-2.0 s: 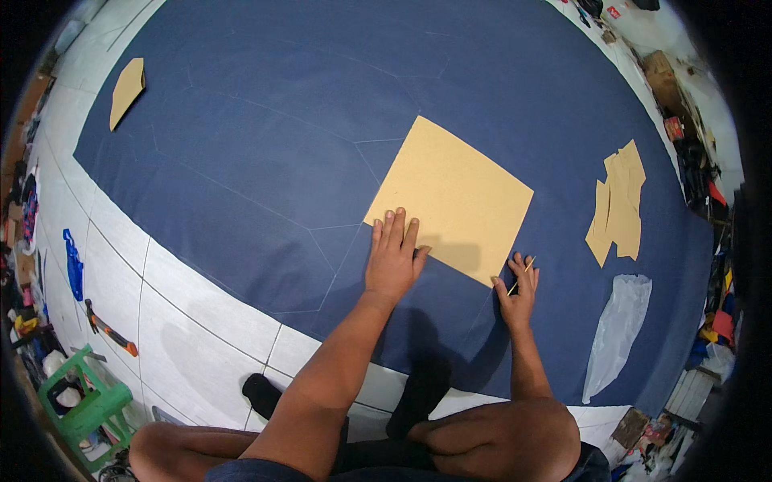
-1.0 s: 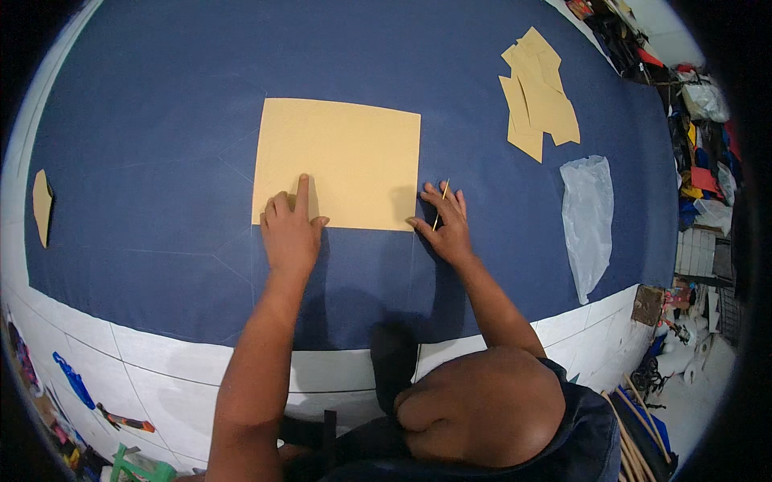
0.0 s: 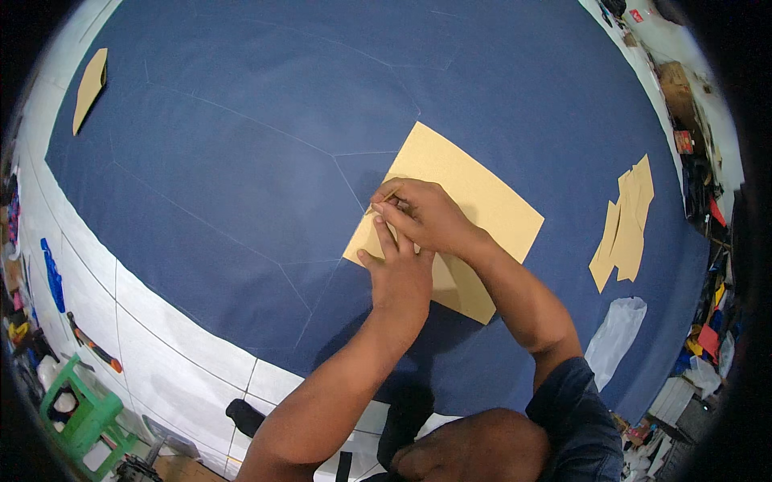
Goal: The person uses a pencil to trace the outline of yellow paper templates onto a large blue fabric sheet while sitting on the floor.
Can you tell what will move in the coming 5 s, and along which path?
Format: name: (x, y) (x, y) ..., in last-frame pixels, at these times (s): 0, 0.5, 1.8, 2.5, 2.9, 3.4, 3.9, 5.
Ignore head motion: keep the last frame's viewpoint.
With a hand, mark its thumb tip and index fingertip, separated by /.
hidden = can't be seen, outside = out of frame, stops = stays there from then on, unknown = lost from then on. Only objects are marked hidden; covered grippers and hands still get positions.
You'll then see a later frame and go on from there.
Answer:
thin yellow pencil: (384, 201) (408, 152) (473, 150) (543, 217) (544, 217) (544, 221) (522, 239) (540, 216)
squarish yellow paper template: (446, 221) (446, 219) (464, 229) (469, 236) (481, 239) (475, 235) (473, 235) (486, 235)
left hand: (411, 273)/(418, 231) (413, 268)/(417, 228) (404, 263)/(439, 205) (423, 256)/(469, 224) (479, 273)/(507, 220) (475, 273)/(515, 206) (477, 265)/(521, 202) (476, 268)/(521, 203)
right hand: (378, 209)/(376, 201) (403, 163)/(403, 157) (468, 153)/(470, 147) (538, 216)/(540, 214) (540, 216)/(540, 214) (539, 219)/(541, 217) (518, 251)/(522, 242) (540, 223)/(538, 219)

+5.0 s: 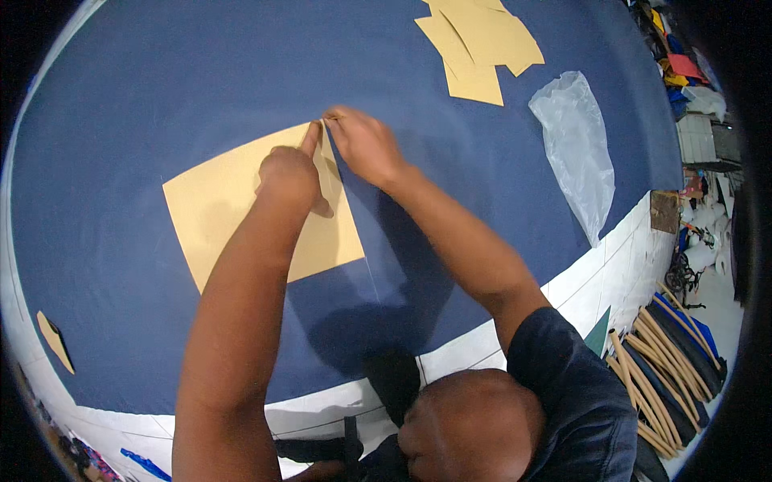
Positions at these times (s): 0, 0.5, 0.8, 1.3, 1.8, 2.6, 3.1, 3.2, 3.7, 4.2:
thin yellow pencil: (329, 118) (382, 254) (377, 300) (350, 374) (348, 332) (475, 38) hidden hidden hidden (289, 90)
squarish yellow paper template: (264, 202) (262, 203) (257, 221) (161, 313) (99, 305) stops
oblong yellow paper template: (486, 27) (486, 27) (486, 27) (486, 27) (486, 27) (485, 25) (466, 26) (454, 29) (479, 25) (218, 110)
left hand: (321, 216)/(312, 123) (323, 217)/(308, 123) (301, 264)/(272, 226) (202, 334)/(177, 315) (221, 310)/(195, 294) (241, 316)/(210, 300) (216, 358)/(197, 335) (172, 362)/(155, 340) (169, 330)/(149, 322) (144, 259)/(126, 268)
right hand: (333, 124)/(333, 120) (383, 260)/(379, 250) (371, 312)/(363, 303) (354, 388)/(344, 382) (344, 347)/(336, 335) (464, 48)/(468, 42) (446, 52)/(447, 51) (465, 55)/(465, 49) (470, 57)/(471, 51) (304, 109)/(296, 105)

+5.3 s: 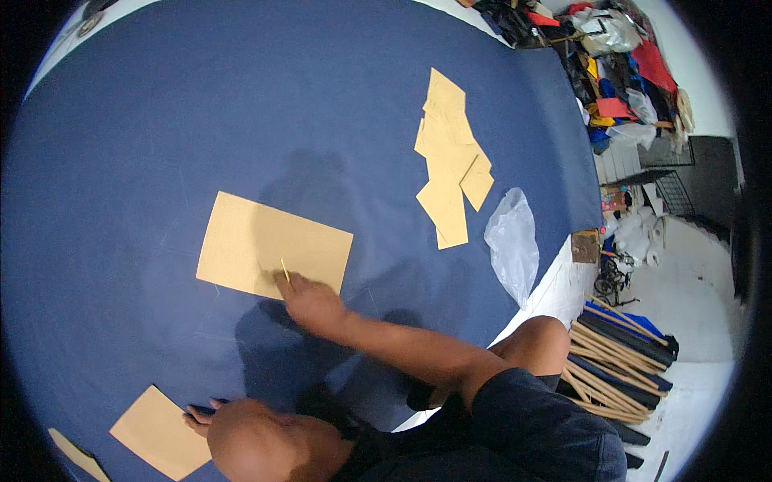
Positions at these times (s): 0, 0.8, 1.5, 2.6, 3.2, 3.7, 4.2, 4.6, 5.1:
thin yellow pencil: (286, 271) (276, 268) (284, 274) (354, 219) (383, 199) (337, 289) (399, 249) (389, 249) (390, 252)
oblong yellow paper template: (275, 247) (285, 249) (289, 256) (289, 260) (302, 219) (298, 288) (301, 274) (300, 278) (292, 277)
left hand: (206, 391)/(183, 399) (196, 396)/(175, 402) (268, 366)/(256, 360) (269, 355)/(258, 346) (269, 356)/(257, 347) (303, 324)/(288, 304) (302, 306)/(285, 286) (305, 310)/(289, 290) (309, 308)/(292, 288)
right hand: (294, 302)/(284, 270) (284, 288)/(276, 264) (294, 287)/(291, 273) (343, 242)/(327, 230) (350, 237)/(342, 218) (337, 313)/(325, 293) (379, 254)/(381, 242) (364, 266)/(368, 244) (366, 268)/(370, 246)

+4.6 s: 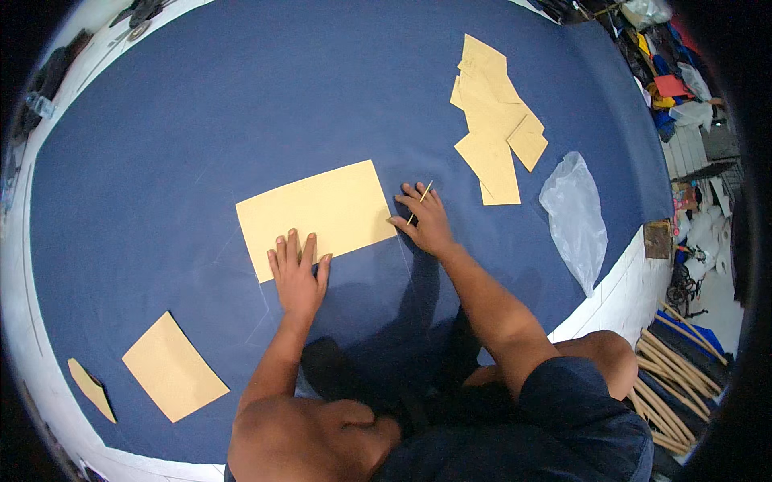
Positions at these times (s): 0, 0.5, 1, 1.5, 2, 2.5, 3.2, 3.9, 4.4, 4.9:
thin yellow pencil: (420, 201) (421, 205) (424, 205) (424, 203) (422, 203) (431, 198) (262, 264) (258, 263) (240, 193) (247, 196)
left hand: (325, 258)/(309, 237) (329, 257)/(312, 234) (330, 257)/(313, 234) (326, 259)/(309, 236) (323, 261)/(309, 237) (328, 259)/(310, 233) (320, 244)/(295, 224) (327, 247)/(300, 227) (334, 257)/(299, 223) (333, 258)/(296, 222)
right hand: (393, 219)/(398, 197) (396, 221)/(401, 199) (398, 220)/(403, 198) (394, 220)/(402, 199) (390, 224)/(400, 199) (398, 212)/(411, 184) (261, 268)/(263, 266) (259, 266)/(258, 262) (238, 197)/(241, 195) (248, 197)/(248, 194)

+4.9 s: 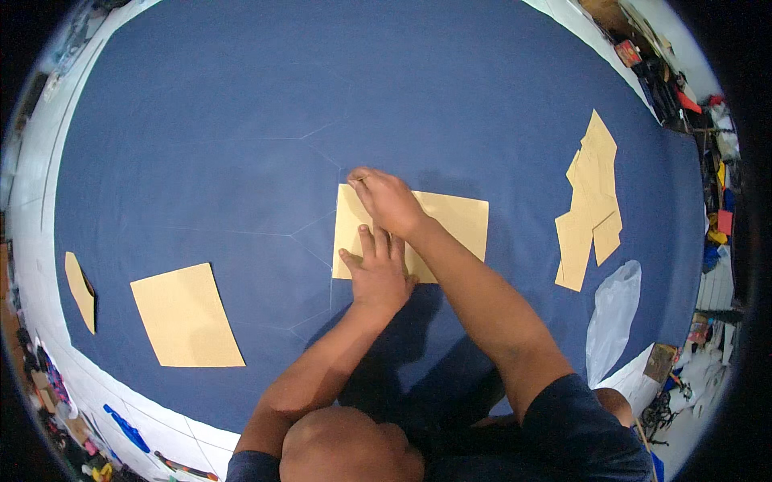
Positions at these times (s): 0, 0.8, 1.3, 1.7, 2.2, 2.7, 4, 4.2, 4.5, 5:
thin yellow pencil: (356, 180) (493, 203) (487, 203) (487, 240) (485, 287) (499, 282) (517, 189) (513, 188) (518, 190) (520, 191)
oblong yellow paper template: (411, 236) (410, 228) (413, 223) (412, 228) (414, 229) (405, 204) (420, 153) stops
left hand: (415, 278)/(394, 228) (404, 274)/(424, 222) (406, 260)/(454, 232) (404, 269)/(465, 245) (406, 265)/(465, 245) (397, 263)/(405, 231) (423, 194)/(428, 178) (420, 191)/(420, 168) (414, 185)/(408, 160) (417, 187)/(408, 161)
right hand: (358, 182)/(356, 177) (490, 200)/(488, 200) (491, 202)/(488, 199) (480, 227)/(480, 217) (489, 287)/(486, 279) (495, 277)/(495, 271) (485, 192)/(509, 177) (484, 193)/(509, 177) (490, 194)/(513, 179) (492, 194)/(514, 178)

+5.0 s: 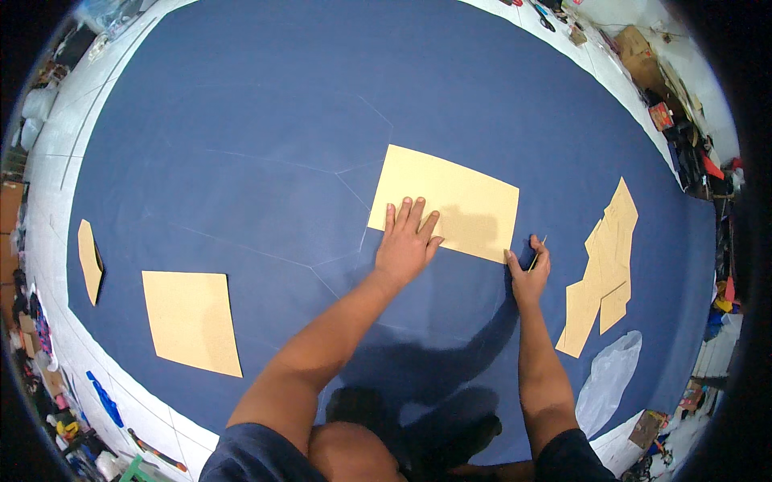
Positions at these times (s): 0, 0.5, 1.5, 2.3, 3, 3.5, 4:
thin yellow pencil: (537, 254) (535, 253) hidden (382, 211) (400, 137) (400, 139) (486, 172)
left hand: (439, 239)/(435, 212) (437, 239)/(432, 213) (441, 244)/(434, 208) (443, 244)/(436, 217) (443, 244)/(433, 199) (438, 249)/(433, 198) (439, 246)/(448, 195)
right hand: (509, 254)/(533, 241) (507, 255)/(532, 242) (525, 227)/(530, 219) (379, 214)/(379, 210) (396, 138)/(398, 139) (396, 137)/(396, 138) (480, 171)/(481, 170)

